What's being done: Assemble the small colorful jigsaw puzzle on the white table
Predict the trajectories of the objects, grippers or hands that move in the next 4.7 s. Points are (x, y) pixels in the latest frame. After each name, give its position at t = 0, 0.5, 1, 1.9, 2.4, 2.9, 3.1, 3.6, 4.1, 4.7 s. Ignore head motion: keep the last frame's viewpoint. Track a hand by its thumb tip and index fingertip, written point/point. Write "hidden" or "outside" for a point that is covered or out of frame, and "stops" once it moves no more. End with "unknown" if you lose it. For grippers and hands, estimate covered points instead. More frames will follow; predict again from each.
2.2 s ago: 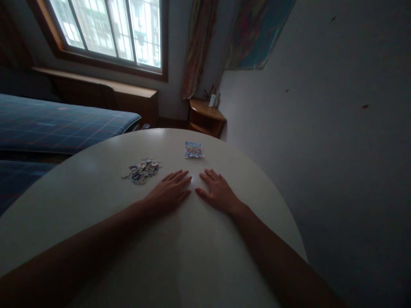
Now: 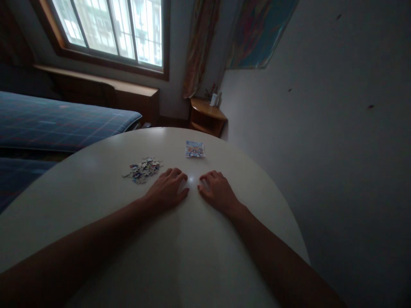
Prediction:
pile of small colorful jigsaw pieces: (143, 169) (143, 169) (149, 169) (175, 185) (188, 193) (188, 193) (188, 193) (186, 193) (184, 195) (182, 195)
left hand: (187, 189)/(188, 181) (187, 189)/(189, 181) (166, 167)/(156, 153) (184, 185)/(188, 174) (188, 185)/(197, 176) (182, 184)/(193, 175) (181, 182)/(191, 175) (183, 180)/(186, 177) (181, 178)/(183, 177) (177, 174)/(179, 175)
right hand: (199, 186)/(200, 180) (199, 186)/(200, 180) (202, 188)/(202, 181) (200, 186)/(200, 180) (208, 184)/(201, 180) (204, 190)/(195, 181) (204, 189)/(195, 182) (194, 195)/(194, 185) (197, 190)/(196, 190) (206, 183)/(203, 182)

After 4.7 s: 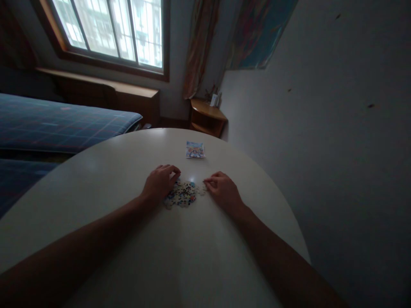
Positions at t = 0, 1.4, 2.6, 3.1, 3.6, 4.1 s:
left hand: (178, 174)/(179, 175) (189, 188)/(189, 185) (186, 179)/(188, 179) (185, 176)/(186, 178) (178, 169)/(180, 171) (175, 171)/(175, 176)
right hand: (207, 183)/(204, 182) (203, 187)/(201, 187) (197, 191)/(194, 184) (196, 191)/(194, 189) (200, 187)/(198, 188) (205, 183)/(206, 186)

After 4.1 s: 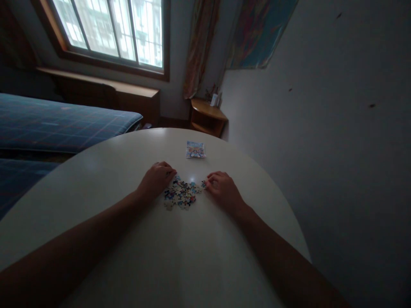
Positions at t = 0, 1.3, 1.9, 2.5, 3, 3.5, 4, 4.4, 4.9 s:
pile of small colorful jigsaw pieces: (181, 194) (186, 195) (185, 196) (189, 195) (190, 197) (189, 196) (191, 198) (187, 197) (183, 197)
left hand: (176, 171)/(176, 175) (189, 188)/(189, 185) (187, 183)/(188, 185) (189, 189)/(189, 192) (191, 192)/(192, 194) (189, 186)/(190, 187) (192, 192)/(192, 193) (187, 179)/(188, 180) (180, 175)/(180, 174)
right hand: (206, 182)/(206, 186) (212, 175)/(211, 176) (218, 175)/(220, 176) (207, 180)/(206, 178) (198, 191)/(194, 186) (198, 191)/(194, 192) (197, 195)/(196, 196) (202, 192)/(199, 192) (199, 190)/(197, 188)

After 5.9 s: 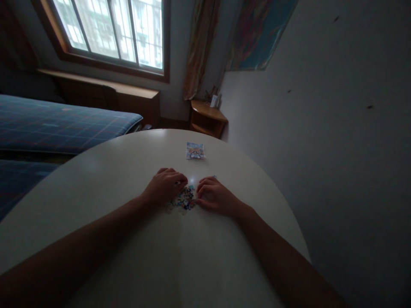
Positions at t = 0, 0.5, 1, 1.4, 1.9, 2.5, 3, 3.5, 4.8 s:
pile of small colorful jigsaw pieces: (184, 198) (183, 198) (182, 196) (182, 196) (181, 197) (181, 197) (174, 197) (177, 196) (177, 192)
left hand: (185, 182)/(185, 183) (180, 176)/(180, 177) (173, 187)/(170, 187) (170, 184)/(169, 185) (170, 177)/(171, 182) (166, 183)/(168, 180) (163, 186)/(165, 188) (172, 198)/(172, 194) (167, 181)/(173, 180)
right hand: (196, 202)/(200, 201) (200, 187)/(204, 187) (199, 189)/(201, 188) (199, 190)/(197, 187) (199, 190)/(198, 186) (199, 189)/(198, 185) (181, 207)/(176, 197) (184, 201)/(180, 199) (184, 202)/(178, 200)

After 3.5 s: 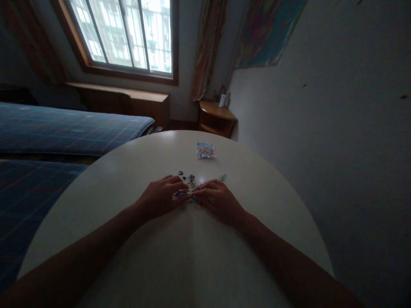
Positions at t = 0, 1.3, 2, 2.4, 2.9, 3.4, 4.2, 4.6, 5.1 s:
left hand: (187, 194)/(187, 190) (181, 179)/(186, 178) (174, 176)/(174, 178) (181, 187)/(185, 185) (182, 186)/(182, 186) (175, 181)/(175, 182) (184, 188)/(184, 189) (182, 186)/(184, 185) (179, 180)/(181, 182)
right hand: (198, 198)/(194, 195) (198, 198)/(192, 196) (231, 178)/(230, 179) (198, 199)/(196, 192) (198, 197)/(198, 199) (200, 194)/(198, 194) (208, 184)/(208, 182) (216, 177)/(212, 175) (203, 196)/(203, 195)

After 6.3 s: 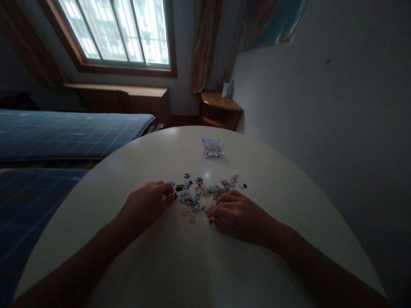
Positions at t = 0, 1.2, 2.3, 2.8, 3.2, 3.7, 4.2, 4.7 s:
pile of small colorful jigsaw pieces: (202, 198) (207, 196) (199, 201) (203, 203) (209, 211) (211, 211) stops
left hand: (170, 196)/(171, 197) (177, 200)/(178, 197) (188, 199)/(194, 195) (192, 210)/(201, 205) (195, 216)/(206, 213) (196, 218)/(204, 218) (196, 217)/(203, 216) (195, 212)/(202, 208)
right hand: (214, 218)/(211, 219) (204, 232)/(197, 231) (202, 241)/(196, 203) (205, 222)/(202, 200) (209, 211)/(204, 201) (211, 210)/(207, 202) (210, 210)/(206, 202) (217, 193)/(214, 191)

